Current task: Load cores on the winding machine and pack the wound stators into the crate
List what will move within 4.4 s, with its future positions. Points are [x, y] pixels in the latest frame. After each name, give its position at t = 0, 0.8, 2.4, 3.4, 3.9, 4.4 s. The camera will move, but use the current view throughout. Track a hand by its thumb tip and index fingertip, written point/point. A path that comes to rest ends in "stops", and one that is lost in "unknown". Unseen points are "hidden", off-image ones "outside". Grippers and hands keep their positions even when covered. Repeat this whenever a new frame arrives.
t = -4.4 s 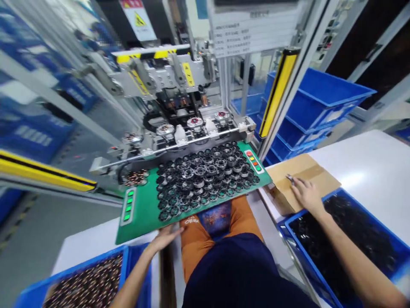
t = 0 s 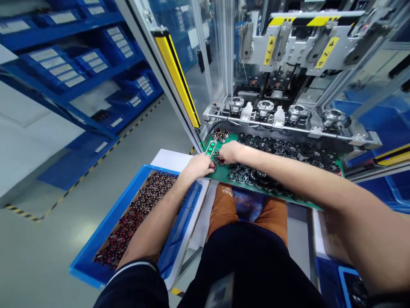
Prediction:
bare steel core with black ends: hidden [228, 174] [220, 173] [220, 165] [236, 84] [235, 94]
bare steel core with black ends: hidden [241, 174] [359, 211] [375, 202] [293, 90] [267, 100]
left hand: [214, 168]/[211, 167] [233, 179]/[226, 178] [228, 176]/[221, 167] [225, 166]/[222, 156] [239, 91]/[239, 81] [235, 100]/[236, 92]
right hand: [225, 159]/[225, 155] [241, 179]/[244, 180] [345, 206]/[357, 207] [363, 197]/[379, 196] [289, 100]/[288, 87] [267, 105]/[264, 98]

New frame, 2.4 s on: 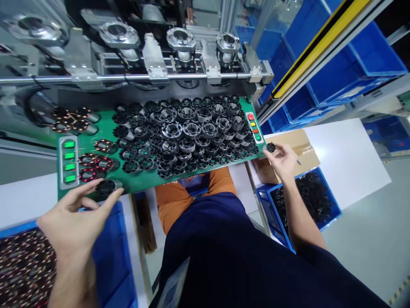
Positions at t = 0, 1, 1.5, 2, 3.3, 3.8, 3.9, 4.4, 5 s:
bare steel core with black ends: [108, 189] [82, 188] outside [13, 3] [35, 25] [26, 20] stops
bare steel core with black ends: [270, 148] [277, 139] outside [113, 19] [110, 26] [115, 28] stops
bare steel core with black ends: hidden hidden hidden hidden hidden [122, 172] [126, 172] [84, 203] [105, 217]
bare steel core with black ends: hidden hidden hidden hidden hidden [127, 166] [133, 165] [120, 178] [135, 199]
left hand: [124, 188]/[104, 180] [93, 185]/[72, 171] outside [24, 24]/outside [33, 41]/[29, 11] [123, 176]/[122, 171] [129, 178]/[131, 172] [101, 205]/[73, 204] [125, 233]/[101, 198]
right hand: [261, 150]/[269, 144] [269, 139]/[279, 131] [127, 4]/outside [120, 31]/[106, 13] [126, 60]/[105, 17] [124, 176]/[127, 183] [127, 179]/[129, 181] [114, 187]/[123, 191] [138, 217]/[134, 176]

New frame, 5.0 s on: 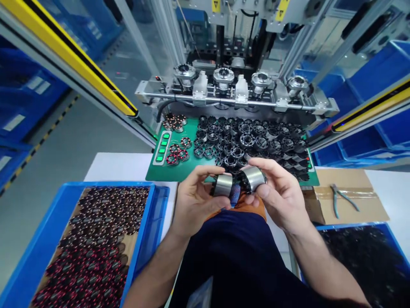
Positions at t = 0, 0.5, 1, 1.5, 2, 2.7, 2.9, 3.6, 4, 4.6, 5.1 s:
bare steel core with black ends: [222, 185] [197, 169] [194, 166] [191, 162] [199, 172] [269, 69] [273, 53] [267, 68] [259, 73] [261, 73] [261, 77]
bare steel core with black ends: [252, 178] [342, 174] [326, 177] [332, 177] [321, 176] [326, 72] [306, 74] [301, 74] [298, 77] [295, 80] [293, 82]
left hand: [233, 201]/[221, 172] [202, 174]/[195, 159] unknown
right hand: [253, 191]/[253, 162] [328, 177]/[345, 168] [315, 177]/[321, 175] [322, 179]/[328, 173] [313, 176]/[318, 174] [320, 82]/[322, 71] [302, 82]/[305, 73] [296, 83]/[303, 75] [296, 86]/[295, 73] unknown

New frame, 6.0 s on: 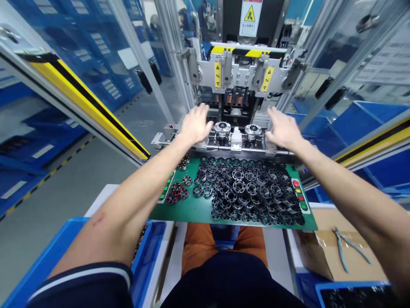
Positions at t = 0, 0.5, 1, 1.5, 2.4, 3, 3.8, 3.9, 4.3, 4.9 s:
red wire-wound stator: [173, 198] [173, 198] [175, 196] [188, 242] [238, 262] [243, 264] [233, 262] [234, 259] [235, 258] [232, 264]
left hand: [212, 126]/[210, 113] [163, 157]/[151, 140] [178, 202]/[176, 202] [194, 257]/[179, 233] [234, 268]/[235, 270] [232, 264]/[231, 266] [231, 254]/[231, 257] [229, 252]/[230, 255] [230, 252]/[230, 255] [242, 284]/[236, 253]
right hand: [265, 135]/[265, 115] [285, 137]/[285, 125] [316, 205]/[314, 189] [310, 217]/[302, 207] [240, 262]/[238, 249] [245, 264]/[243, 246] [234, 264]/[236, 239] [234, 261]/[238, 236] [235, 260]/[238, 236] [233, 272]/[238, 239]

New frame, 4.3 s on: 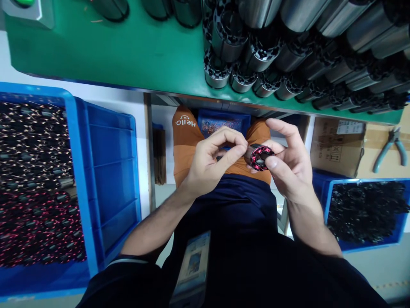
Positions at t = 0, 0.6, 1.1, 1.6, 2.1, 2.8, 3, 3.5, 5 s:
red wire-wound stator: [259, 157] [258, 165] [243, 170] [238, 157] [240, 161] [243, 166] [256, 165] [266, 182] [265, 176]
left hand: [250, 146]/[245, 152] [275, 192]/[275, 145] [254, 181]/[264, 158] [257, 163]/[248, 146] [257, 159]/[251, 150] [258, 163]/[257, 166] [252, 155]/[250, 156] [277, 201]/[281, 183] [272, 187]/[279, 175]
right hand: [262, 159]/[265, 124] [259, 175]/[270, 125] [271, 147]/[276, 151] [247, 163]/[255, 165] [245, 169]/[251, 144] [256, 173]/[258, 172] [264, 177]/[271, 175] unknown

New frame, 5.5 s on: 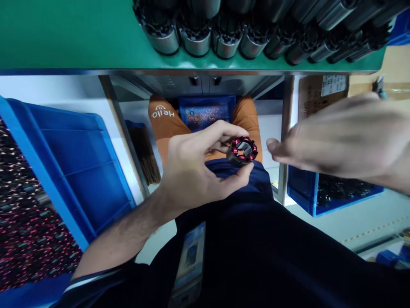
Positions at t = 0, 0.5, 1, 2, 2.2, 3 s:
red wire-wound stator: [242, 151] [241, 153] outside outside stops
red wire-wound stator: hidden hidden hidden [224, 145] [234, 128] [243, 117]
left hand: [244, 158]/[252, 141] [250, 166]/[255, 159] [96, 19]/[81, 21] [236, 163]/[226, 123] [215, 156]/[212, 142] [230, 117]/[224, 122]
right hand: [269, 157]/[287, 157] [253, 171]/[274, 171] [258, 168]/[264, 171] [215, 145]/[205, 103] [229, 131]/[221, 104] [236, 126]/[238, 87]

